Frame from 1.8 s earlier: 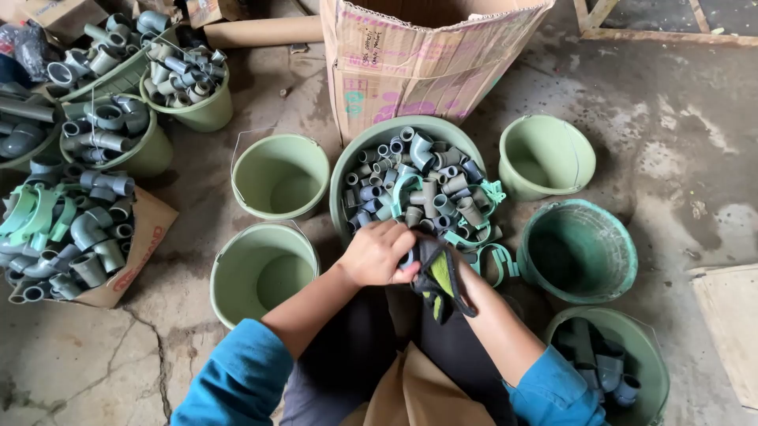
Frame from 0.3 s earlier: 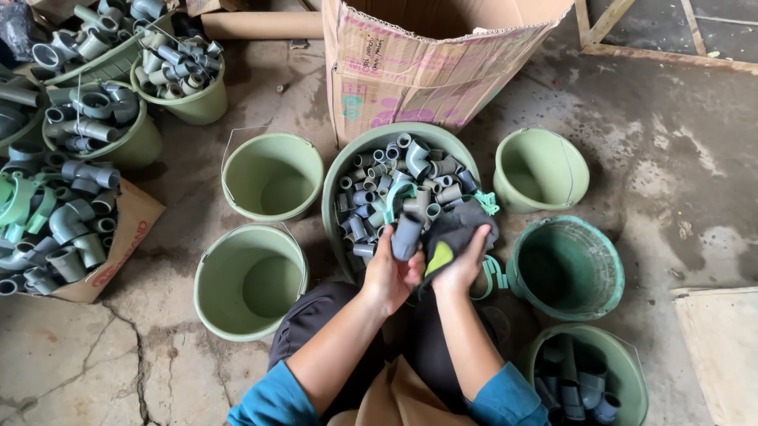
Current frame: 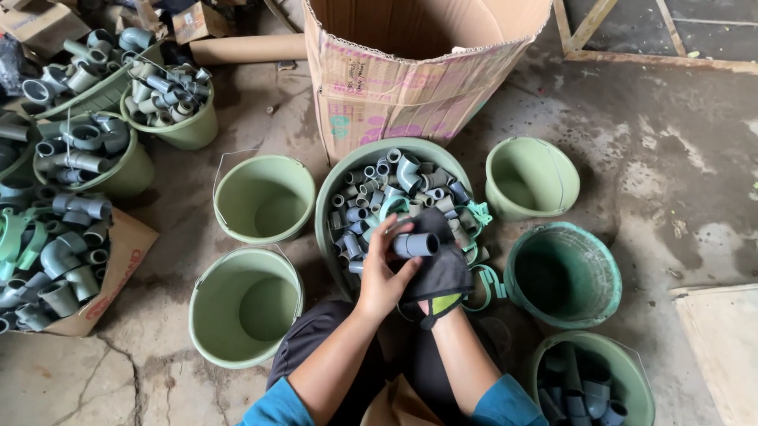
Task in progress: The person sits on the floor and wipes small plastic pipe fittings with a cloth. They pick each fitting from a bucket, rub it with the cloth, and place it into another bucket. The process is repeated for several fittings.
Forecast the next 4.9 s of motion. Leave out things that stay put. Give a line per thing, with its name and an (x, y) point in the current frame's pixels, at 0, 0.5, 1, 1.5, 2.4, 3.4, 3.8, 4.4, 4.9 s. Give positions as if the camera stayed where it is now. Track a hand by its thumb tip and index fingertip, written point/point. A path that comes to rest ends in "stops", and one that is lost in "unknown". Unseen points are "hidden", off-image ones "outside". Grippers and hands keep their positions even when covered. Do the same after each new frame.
dark gray and lime glove used as a cloth: (436, 263) (435, 274) (421, 278) (415, 286) (407, 285) (399, 275) (416, 279) (425, 264) (425, 291)
gray straight pipe fitting: (416, 245) (413, 264) (380, 239) (377, 230) (386, 234) (373, 240) (382, 233) (404, 265) (408, 264)
left hand: (419, 260)/(394, 213) (416, 281)/(415, 254) (389, 249)/(380, 226) (391, 240)/(381, 228) (404, 247)/(386, 236) (389, 241)/(376, 239) (394, 237)/(386, 226) (414, 280)/(399, 251) (419, 280)/(416, 253)
right hand: (468, 235)/(429, 233) (435, 234)/(425, 240) (439, 229)/(421, 230) (418, 239)/(417, 234) (403, 253)/(403, 242) (393, 261)/(397, 247) (419, 251)/(410, 247) (413, 245)/(422, 243) (434, 244)/(423, 251)

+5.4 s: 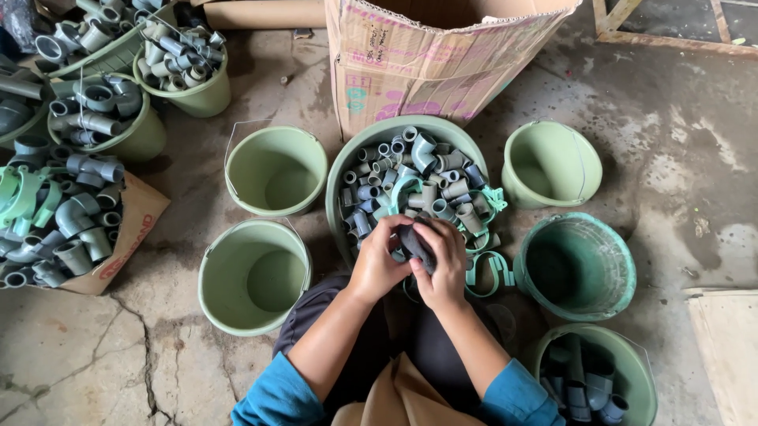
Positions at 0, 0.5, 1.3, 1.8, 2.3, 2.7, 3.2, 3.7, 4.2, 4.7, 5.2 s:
dark gray and lime glove used as a cloth: (417, 247) (457, 271) (441, 272) (450, 279) (442, 283) (442, 257) (431, 284) (431, 277) (434, 274) (428, 260) (448, 292)
gray straight pipe fitting: (400, 248) (430, 266) (413, 233) (412, 236) (433, 259) (430, 243) (421, 246) (419, 247) (413, 239) (414, 255) (416, 264)
left hand: (420, 259)/(408, 222) (441, 280)/(428, 252) (410, 246)/(392, 220) (393, 229)/(412, 218) (440, 281)/(424, 246) (429, 252)/(432, 242) (439, 262)/(418, 237) (432, 255)/(416, 248) (398, 224)/(411, 242) (429, 258)/(426, 240) (440, 286)/(427, 250)
right hand: (411, 260)/(415, 223) (429, 216)/(433, 239) (432, 250)/(438, 229) (472, 260)/(453, 258) (485, 245)/(441, 215) (459, 255)/(454, 226) (450, 243)/(442, 241) (430, 254)/(443, 238) (413, 265)/(436, 263) (416, 243)/(422, 220) (452, 229)/(438, 243)

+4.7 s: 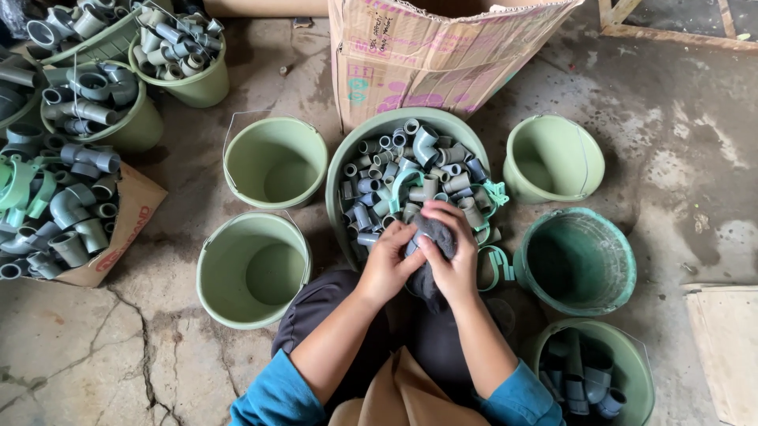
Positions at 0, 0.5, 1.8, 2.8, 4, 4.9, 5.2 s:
dark gray and lime glove used as a cloth: (430, 251) (448, 283) (412, 239) (534, 340) (531, 344) (423, 214) (428, 210)
gray straight pipe fitting: (415, 246) (418, 254) (419, 225) (647, 391) hidden hidden hidden
left hand: (430, 249)/(427, 230) (442, 277)/(429, 240) (392, 212)/(420, 210) (559, 317)/(571, 315) (563, 309)/(555, 322) (365, 200)/(362, 189) (370, 223)/(351, 195)
right hand: (418, 234)/(424, 210) (454, 220)/(439, 234) (402, 231)/(413, 209) (650, 389)/(635, 378) (591, 337)/(598, 326) (446, 207)/(435, 207) (448, 205)/(436, 205)

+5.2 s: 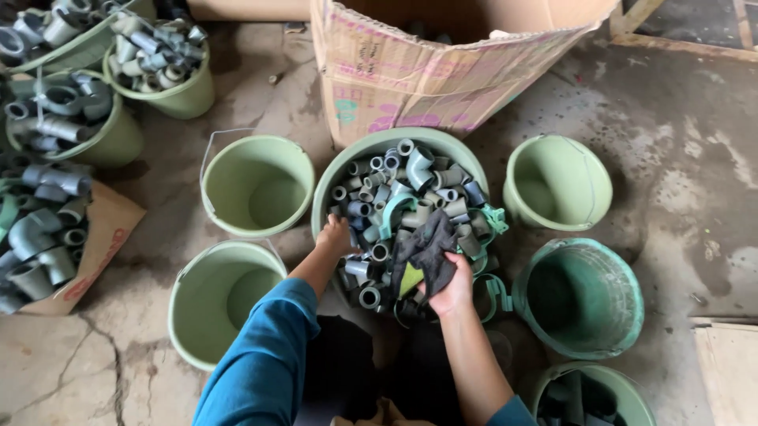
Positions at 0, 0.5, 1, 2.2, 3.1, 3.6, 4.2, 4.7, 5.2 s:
dark gray and lime glove used as a cloth: (423, 254) (423, 256) (430, 270) (387, 298) (423, 342) (392, 298) (431, 327) (444, 288) (447, 291)
gray straight pipe fitting: hidden (354, 237) (411, 276) (375, 287) (410, 308) (382, 285) (418, 285) (423, 294) (417, 266)
left hand: (363, 254)/(343, 222) (367, 252)/(349, 228) (411, 302)/(405, 247) (376, 262)/(382, 276) (409, 306)/(411, 292) (387, 270)/(389, 285) (404, 264)/(403, 269) (434, 308)/(431, 285) (407, 277)/(399, 263)
right hand: (444, 250)/(431, 248) (445, 253)/(433, 255) (437, 269)/(426, 264) (382, 327)/(388, 279) (404, 332)/(399, 310) (397, 289)/(381, 286) (418, 301)/(417, 272) (446, 257)/(446, 258) (478, 246)/(456, 241)

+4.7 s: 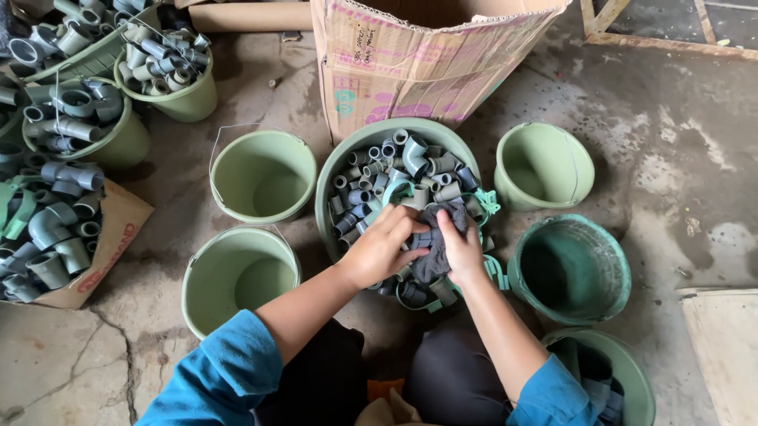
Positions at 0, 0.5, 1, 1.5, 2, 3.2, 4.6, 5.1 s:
dark gray and lime glove used as a cloth: (438, 240) (442, 248) (425, 243) (425, 243) (445, 229) (423, 247) (434, 259) (462, 248)
gray straight pipe fitting: (419, 239) (413, 211) (401, 216) (395, 232) (389, 239) (417, 222) (423, 244) (424, 232)
left hand: (430, 252)/(426, 229) (404, 223)/(397, 209) (402, 221)/(406, 217) (372, 201)/(387, 223) (382, 215)/(392, 246) (426, 237)/(418, 211) (435, 255)/(414, 241) (412, 229)/(414, 231)
right hand: (439, 211)/(439, 215) (468, 204)/(448, 204) (413, 237)/(419, 214) (410, 244)/(410, 234) (427, 231)/(428, 226) (459, 215)/(445, 185) (439, 224)/(437, 219) (493, 220)/(477, 214)

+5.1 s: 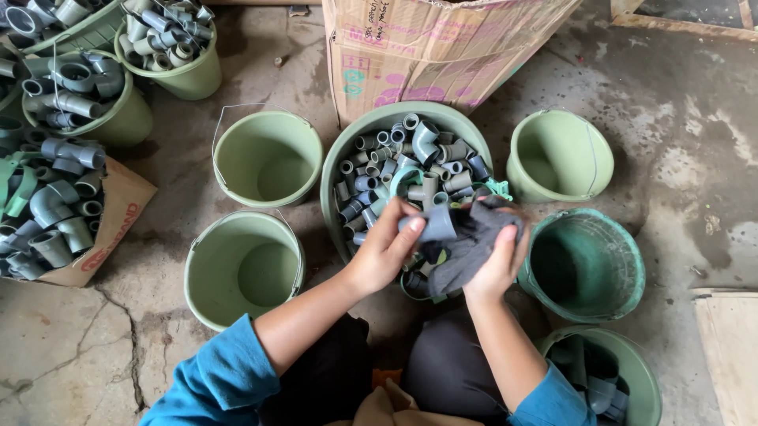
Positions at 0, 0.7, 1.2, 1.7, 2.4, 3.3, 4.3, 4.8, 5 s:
dark gray and lime glove used as a cloth: (471, 245) (438, 240) (456, 248) (443, 253) (435, 266) (442, 260) (437, 250) (433, 268) (441, 264)
gray straight pipe fitting: (431, 225) (418, 215) (429, 217) (435, 218) (426, 236) (416, 201) (417, 227) (411, 248) (415, 241)
left hand: (418, 222)/(420, 224) (428, 231)/(403, 212) (431, 235)/(410, 211) (434, 237)/(419, 216) (428, 251)/(430, 246) (412, 214)/(403, 201) (402, 222)/(414, 221) (402, 224)/(409, 237) (401, 219)/(409, 234)
right hand: (507, 218)/(490, 210) (443, 225)/(436, 208) (482, 213)/(467, 195) (469, 207)/(466, 196) (452, 208)/(441, 209) (434, 231)/(445, 228) (445, 235)/(448, 193) (412, 274)/(427, 256) (445, 254)/(447, 236)

